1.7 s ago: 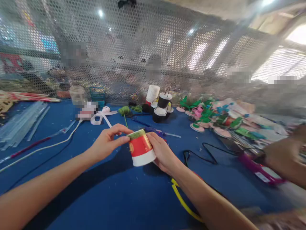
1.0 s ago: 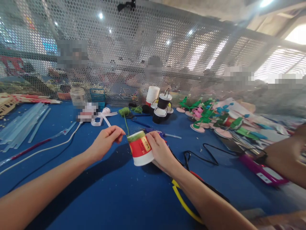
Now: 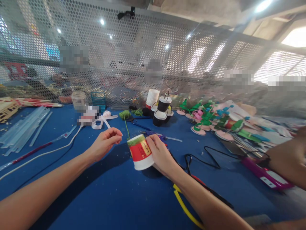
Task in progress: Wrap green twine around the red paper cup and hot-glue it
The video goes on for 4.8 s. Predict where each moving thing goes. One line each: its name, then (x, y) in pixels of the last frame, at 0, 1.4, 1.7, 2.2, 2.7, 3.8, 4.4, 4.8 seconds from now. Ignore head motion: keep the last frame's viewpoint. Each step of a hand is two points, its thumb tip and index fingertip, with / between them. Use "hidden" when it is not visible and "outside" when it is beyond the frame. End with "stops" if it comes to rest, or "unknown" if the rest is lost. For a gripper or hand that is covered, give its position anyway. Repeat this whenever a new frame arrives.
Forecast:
red paper cup: (141, 153) (136, 155) (134, 157) (132, 157) (127, 149) stops
blue hot glue gun: (157, 136) (157, 136) (157, 136) (157, 136) (157, 136) (159, 143) (157, 151) (157, 151)
left hand: (121, 138)/(120, 136) (139, 155)/(134, 141) (136, 154)/(134, 142) (135, 155)/(134, 143) (131, 149)/(129, 134) stops
right hand: (146, 137)/(146, 143) (143, 140)/(144, 146) (140, 144)/(141, 148) (139, 145)/(140, 150) (152, 140)/(152, 146) (151, 152)/(150, 157) (149, 159)/(154, 170) (151, 161)/(150, 167)

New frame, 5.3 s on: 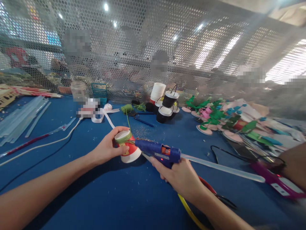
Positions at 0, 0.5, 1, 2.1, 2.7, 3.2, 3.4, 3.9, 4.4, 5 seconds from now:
blue hot glue gun: (160, 151) (161, 148) (159, 150) (154, 155) (159, 148) (158, 147) (158, 147) (158, 145) (159, 146) (163, 134)
left hand: (130, 148)/(129, 131) (129, 149)/(129, 132) (128, 148)/(128, 133) (128, 150)/(129, 133) (125, 149)/(128, 133) (125, 149)/(128, 134) (125, 149)/(128, 133) (125, 149)/(128, 133) (126, 149)/(128, 133) (123, 147)/(126, 131)
right hand: (152, 165)/(148, 159) (151, 157)/(159, 173) (149, 157)/(155, 166) (148, 168)/(144, 165) (150, 154)/(154, 164) (149, 154)/(154, 163) (150, 155)/(156, 164) (150, 153)/(156, 165) (150, 154)/(154, 164) (155, 142)/(161, 147)

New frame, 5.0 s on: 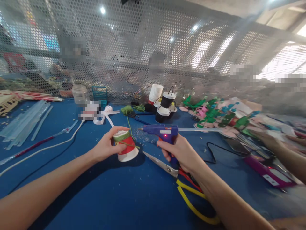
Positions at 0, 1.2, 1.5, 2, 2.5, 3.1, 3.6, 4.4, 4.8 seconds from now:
red paper cup: (126, 146) (128, 154) (130, 156) (128, 155) (131, 159) (134, 158) (138, 154) stops
green twine: (130, 128) (136, 135) (137, 134) (138, 134) (133, 132) stops
left hand: (126, 146)/(128, 131) (129, 154)/(133, 137) (130, 156)/(135, 140) (132, 154)/(135, 139) (132, 158)/(137, 139) (133, 157)/(137, 138) (134, 154)/(137, 137) (127, 143)/(130, 141) (133, 150)/(134, 139)
right hand: (156, 141)/(161, 145) (141, 143)/(147, 147) (143, 144)/(146, 148) (144, 145)/(147, 151) (142, 143)/(145, 148) (141, 140)/(142, 149) (144, 136)/(144, 146) (145, 135)/(145, 144) (145, 138)/(147, 145)

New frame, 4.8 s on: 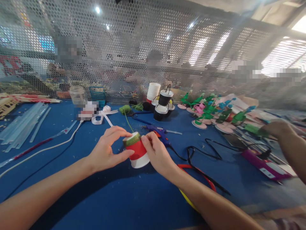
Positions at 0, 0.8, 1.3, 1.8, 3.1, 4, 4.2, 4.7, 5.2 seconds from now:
red paper cup: (137, 151) (137, 149) (137, 151) (134, 148) (132, 146) stops
blue hot glue gun: (158, 132) (158, 132) (158, 132) (158, 132) (161, 142) (161, 142) (158, 144) (161, 140) (161, 138)
green twine: (131, 128) (130, 124) (132, 126) (141, 131) (133, 126) stops
left hand: (131, 149)/(132, 138) (140, 145)/(139, 133) (135, 146)/(138, 135) (132, 145)/(136, 132) (128, 143)/(135, 130) stops
right hand: (143, 136)/(145, 144) (142, 138)/(145, 143) (143, 138)/(145, 143) (150, 140)/(152, 148) (152, 149)/(155, 155) (154, 149)/(151, 149) (153, 150)/(151, 152) (155, 148)/(155, 154) (154, 148)/(159, 154)

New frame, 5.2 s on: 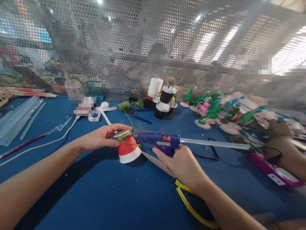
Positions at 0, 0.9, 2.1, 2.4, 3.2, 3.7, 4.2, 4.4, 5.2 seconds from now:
red paper cup: (128, 147) (127, 148) (128, 148) (128, 149) (130, 149) (129, 149) (129, 149) (130, 149) (135, 148)
left hand: (124, 144)/(132, 130) (123, 145)/(132, 131) (124, 147)/(133, 131) (124, 148)/(135, 133) (126, 148)/(135, 132) (126, 147)/(135, 132) (125, 147)/(135, 132) (126, 146)/(135, 131) (127, 140)/(130, 137)
right hand: (153, 149)/(158, 156) (153, 147)/(159, 155) (138, 144)/(140, 146) (141, 140)/(142, 142) (143, 137)/(144, 142) (141, 135)/(142, 139) (137, 135)/(138, 139) (137, 134)/(138, 140) (144, 131)/(144, 138)

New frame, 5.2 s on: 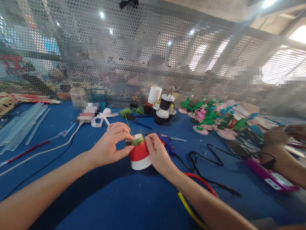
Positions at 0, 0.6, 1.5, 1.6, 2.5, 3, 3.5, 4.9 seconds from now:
left hand: (132, 145)/(134, 142) (132, 145)/(132, 145) (140, 152)/(137, 141) (138, 152)/(136, 142) (135, 154)/(138, 141) (126, 127)/(127, 131) (138, 152)/(141, 142) (130, 153)/(139, 137)
right hand: (146, 137)/(146, 143) (145, 138)/(146, 144) (144, 142)/(144, 145) (143, 143)/(143, 147) (143, 146)/(143, 150) (147, 141)/(148, 147) (144, 146)/(146, 150) (146, 142)/(139, 142)

